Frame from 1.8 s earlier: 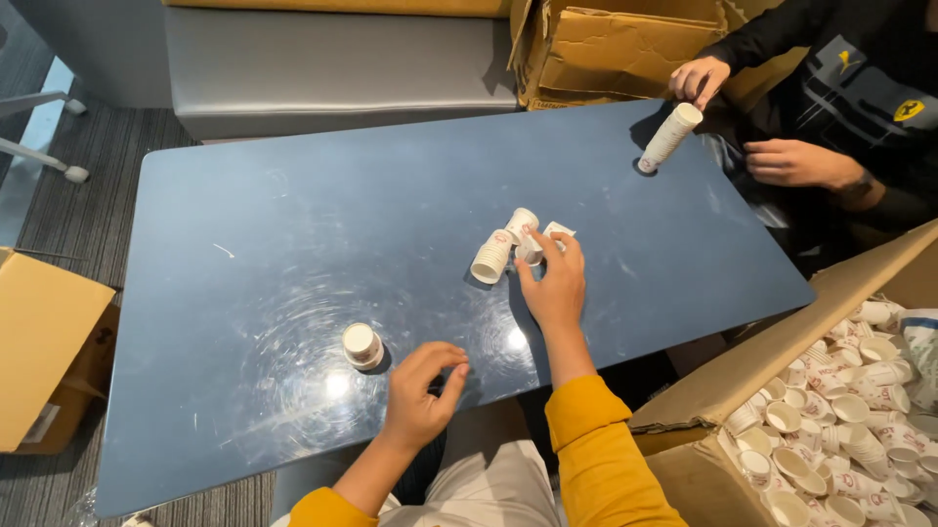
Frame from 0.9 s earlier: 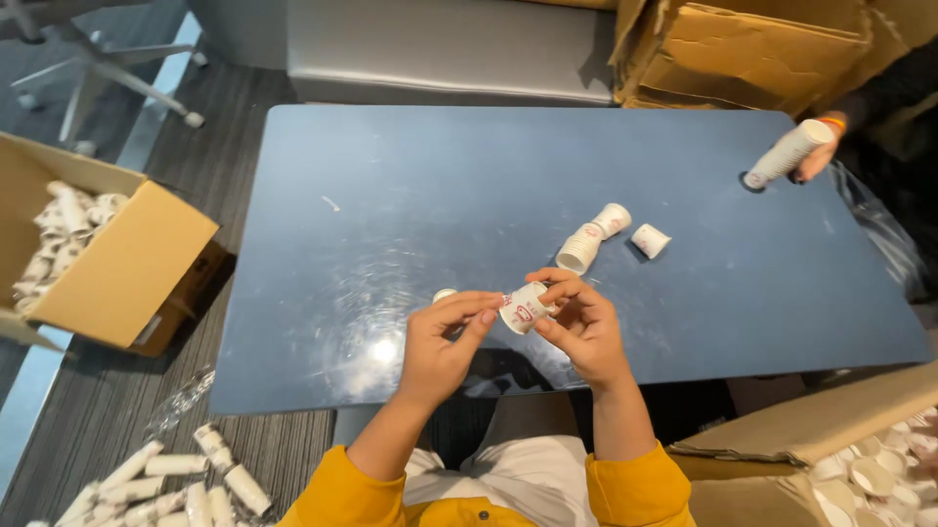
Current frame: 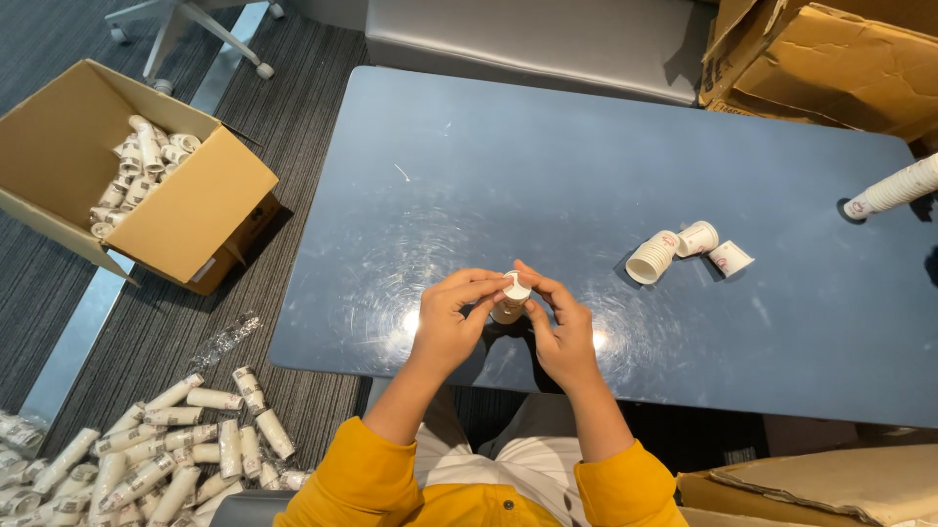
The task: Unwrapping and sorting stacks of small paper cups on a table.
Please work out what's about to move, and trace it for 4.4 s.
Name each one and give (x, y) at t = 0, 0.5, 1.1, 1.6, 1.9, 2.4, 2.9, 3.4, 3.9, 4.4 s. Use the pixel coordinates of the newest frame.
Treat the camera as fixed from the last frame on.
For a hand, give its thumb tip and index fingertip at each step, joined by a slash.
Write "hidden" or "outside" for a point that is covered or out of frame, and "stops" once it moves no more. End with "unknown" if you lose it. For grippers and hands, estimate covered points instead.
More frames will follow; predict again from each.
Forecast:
white paper cup with red print: (730, 259) (730, 259) (730, 259) (629, 298) (525, 282) (517, 283) (510, 291) (503, 303) stops
white paper cup with red print: (693, 242) (693, 242) (693, 242) (693, 242) (693, 242) (693, 242) (693, 242) (693, 242) (693, 242) (697, 262)
white paper cup with red print: (699, 239) (699, 239) (699, 239) (699, 239) (699, 239) (699, 239) (699, 239) (699, 239) (699, 239) (704, 263)
left hand: (501, 293)/(509, 276) (495, 301)/(498, 289) (457, 299)/(460, 297) (506, 310)/(506, 286) (511, 295)/(515, 263) (499, 293)/(503, 263) (486, 297)/(508, 266) (483, 307)/(500, 277) (484, 311)/(489, 266) (487, 327)/(454, 244)
right hand: (527, 300)/(520, 277) (516, 315)/(513, 285) (713, 261)/(757, 238) (618, 311)/(641, 280) (520, 306)/(543, 256) (525, 302)/(533, 261) (515, 307)/(519, 273) (506, 318)/(511, 284) (563, 313)/(581, 274) (698, 269)/(702, 244)

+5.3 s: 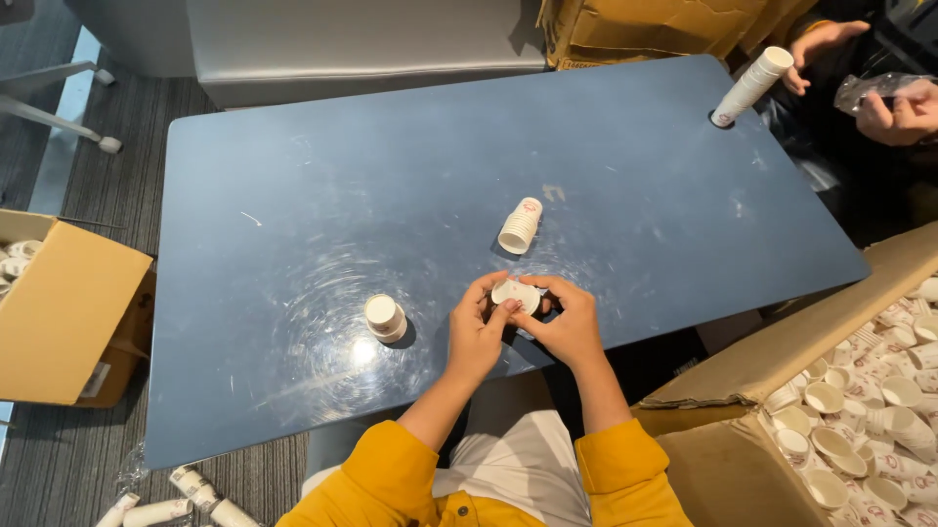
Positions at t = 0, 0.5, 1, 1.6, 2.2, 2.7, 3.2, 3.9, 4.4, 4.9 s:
white paper cup with red print: (511, 294) (478, 292) (471, 312) (385, 302) (393, 310) (386, 316) (387, 302) hidden hidden hidden
white paper cup with red print: (531, 299) (547, 274) (543, 277) (543, 277) (543, 277) (543, 277) (544, 275) (397, 281) (401, 286) (403, 295)
left hand: (513, 300)/(508, 275) (473, 292)/(467, 272) (473, 322)/(455, 299) (364, 313)/(371, 275) (375, 320)/(379, 291) (382, 339)/(381, 308) (390, 329)/(345, 275) (389, 307)/(383, 274) (378, 299)/(379, 266) (380, 305)/(385, 273)
right hand: (509, 314)/(523, 282) (533, 286)/(557, 265) (492, 315)/(483, 293) (399, 310)/(391, 291) (408, 313)/(396, 297) (418, 330)/(396, 303) (538, 291)/(550, 253) (396, 303)/(402, 261) (413, 306)/(410, 268) (410, 313)/(406, 278)

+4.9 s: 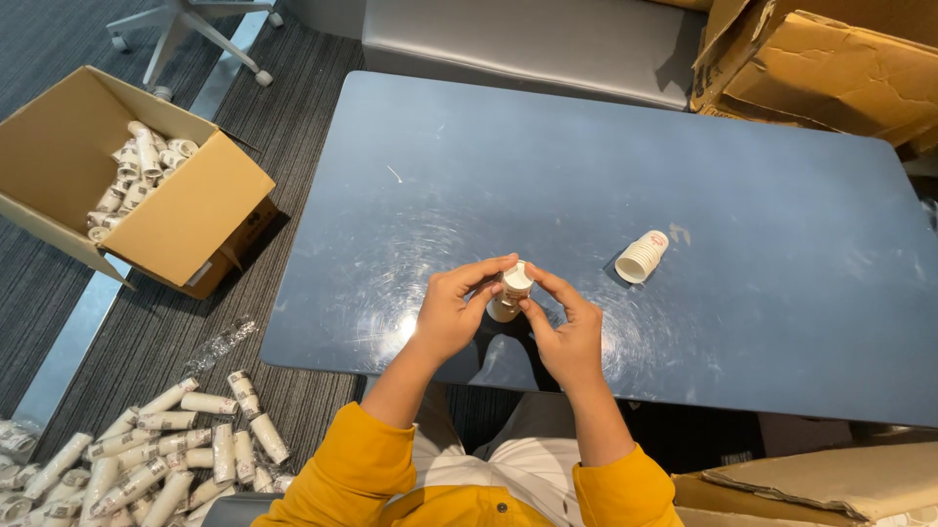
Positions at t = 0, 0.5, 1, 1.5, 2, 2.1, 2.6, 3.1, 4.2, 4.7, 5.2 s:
short stack of nested paper cups: (642, 256) (642, 256) (638, 258) (636, 282) (640, 290) (642, 290) (633, 291) (626, 290) (644, 293) (629, 291) (629, 291)
white paper cup with red print: hidden hidden hidden hidden (709, 273) (714, 275) (658, 280) (638, 280) (683, 315) (553, 302) (509, 277)
left hand: (496, 285)/(512, 256) (480, 297)/(494, 270) (571, 354)/(566, 326) (637, 300)/(632, 261) (638, 309)/(638, 261) (645, 313)/(641, 255) (641, 305)/(639, 257) (628, 302)/(627, 264) (636, 308)/(637, 277) (529, 313)/(540, 276) (482, 286)/(504, 249)
right hand: (521, 301)/(528, 267) (511, 314)/(528, 269) (645, 253)/(655, 233) (649, 281)/(671, 255) (710, 278)/(732, 267) (719, 282)/(738, 270) (648, 289)/(679, 273) (642, 285)/(675, 261) (697, 317)/(700, 304) (573, 309)/(571, 277) (524, 288)/(531, 262)

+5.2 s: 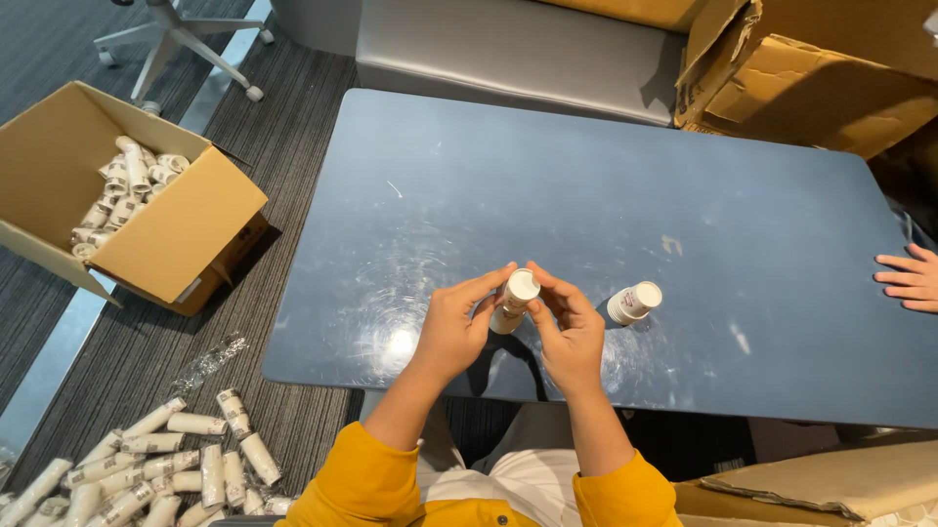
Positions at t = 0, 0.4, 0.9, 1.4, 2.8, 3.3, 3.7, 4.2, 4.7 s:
white paper cup with red print: hidden hidden hidden hidden (690, 307) (614, 335) (520, 290) (511, 293) (505, 300)
left hand: (490, 299)/(512, 263) (486, 308)/(515, 274) (484, 313)/(510, 288) (473, 330)/(479, 315) (629, 334)/(620, 285) (593, 371)/(602, 339) (496, 312)/(511, 280) (490, 302)/(503, 277) (489, 309)/(498, 288)
right hand: (530, 300)/(536, 275) (526, 304)/(528, 281) (516, 314)/(517, 292) (641, 307)/(671, 295) (701, 316)/(707, 293) (618, 349)/(629, 312) (527, 304)/(534, 265) (521, 303)/(524, 271) (516, 311)/(512, 281)

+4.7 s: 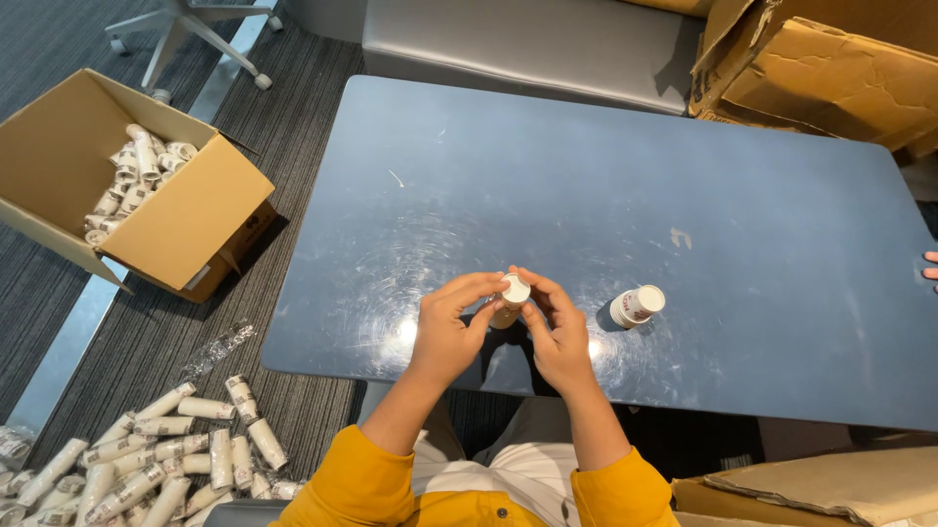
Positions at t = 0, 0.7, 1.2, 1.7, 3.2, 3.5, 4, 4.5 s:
white paper cup with red print: hidden hidden hidden (693, 295) (521, 281) (518, 280) (509, 292) (510, 287)
left hand: (497, 301)/(505, 280) (486, 312)/(494, 304) (626, 327)/(618, 273) (630, 329)/(623, 285) (504, 292)/(505, 260) (495, 289)/(508, 261) (489, 300)/(502, 277) (558, 348)/(572, 319)
right hand: (524, 304)/(520, 273) (647, 307)/(671, 291) (622, 307)/(641, 280) (680, 302)/(694, 277) (535, 287)/(535, 254) (535, 285)/(527, 256) (521, 300)/(512, 276) (632, 301)/(666, 275)

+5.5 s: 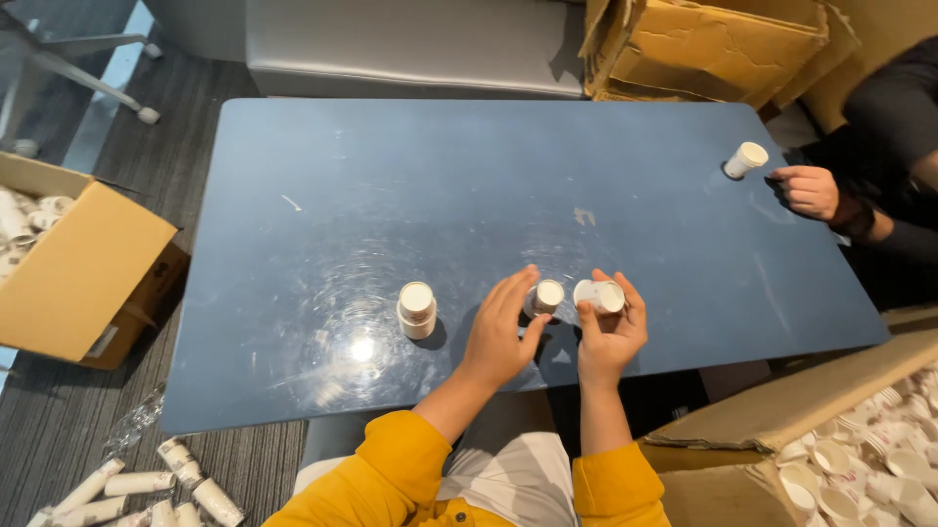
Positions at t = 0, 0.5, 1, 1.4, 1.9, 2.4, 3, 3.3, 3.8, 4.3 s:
white paper cup with red print: (599, 297) (477, 290) (411, 282) (428, 287) (424, 294) (410, 296) (410, 296) (410, 296) hidden hidden
white paper cup with red print: hidden hidden hidden hidden hidden (542, 292) (577, 291) (541, 294) (415, 278) (413, 289)
left hand: (547, 319)/(535, 273) (457, 324)/(447, 282) (384, 303)/(390, 261) (399, 305)/(403, 267) (404, 307)/(403, 277) (520, 330)/(506, 272) (542, 324)/(530, 271) (519, 326)/(522, 289) (398, 287)/(394, 262) (397, 303)/(399, 281)
right hand: (583, 301)/(617, 277) (495, 298)/(494, 257) (425, 293)/(422, 258) (439, 298)/(435, 266) (435, 302)/(432, 274) (527, 307)/(553, 275) (570, 301)/(588, 272) (543, 305)/(556, 266) (429, 291)/(430, 250) (431, 303)/(422, 278)

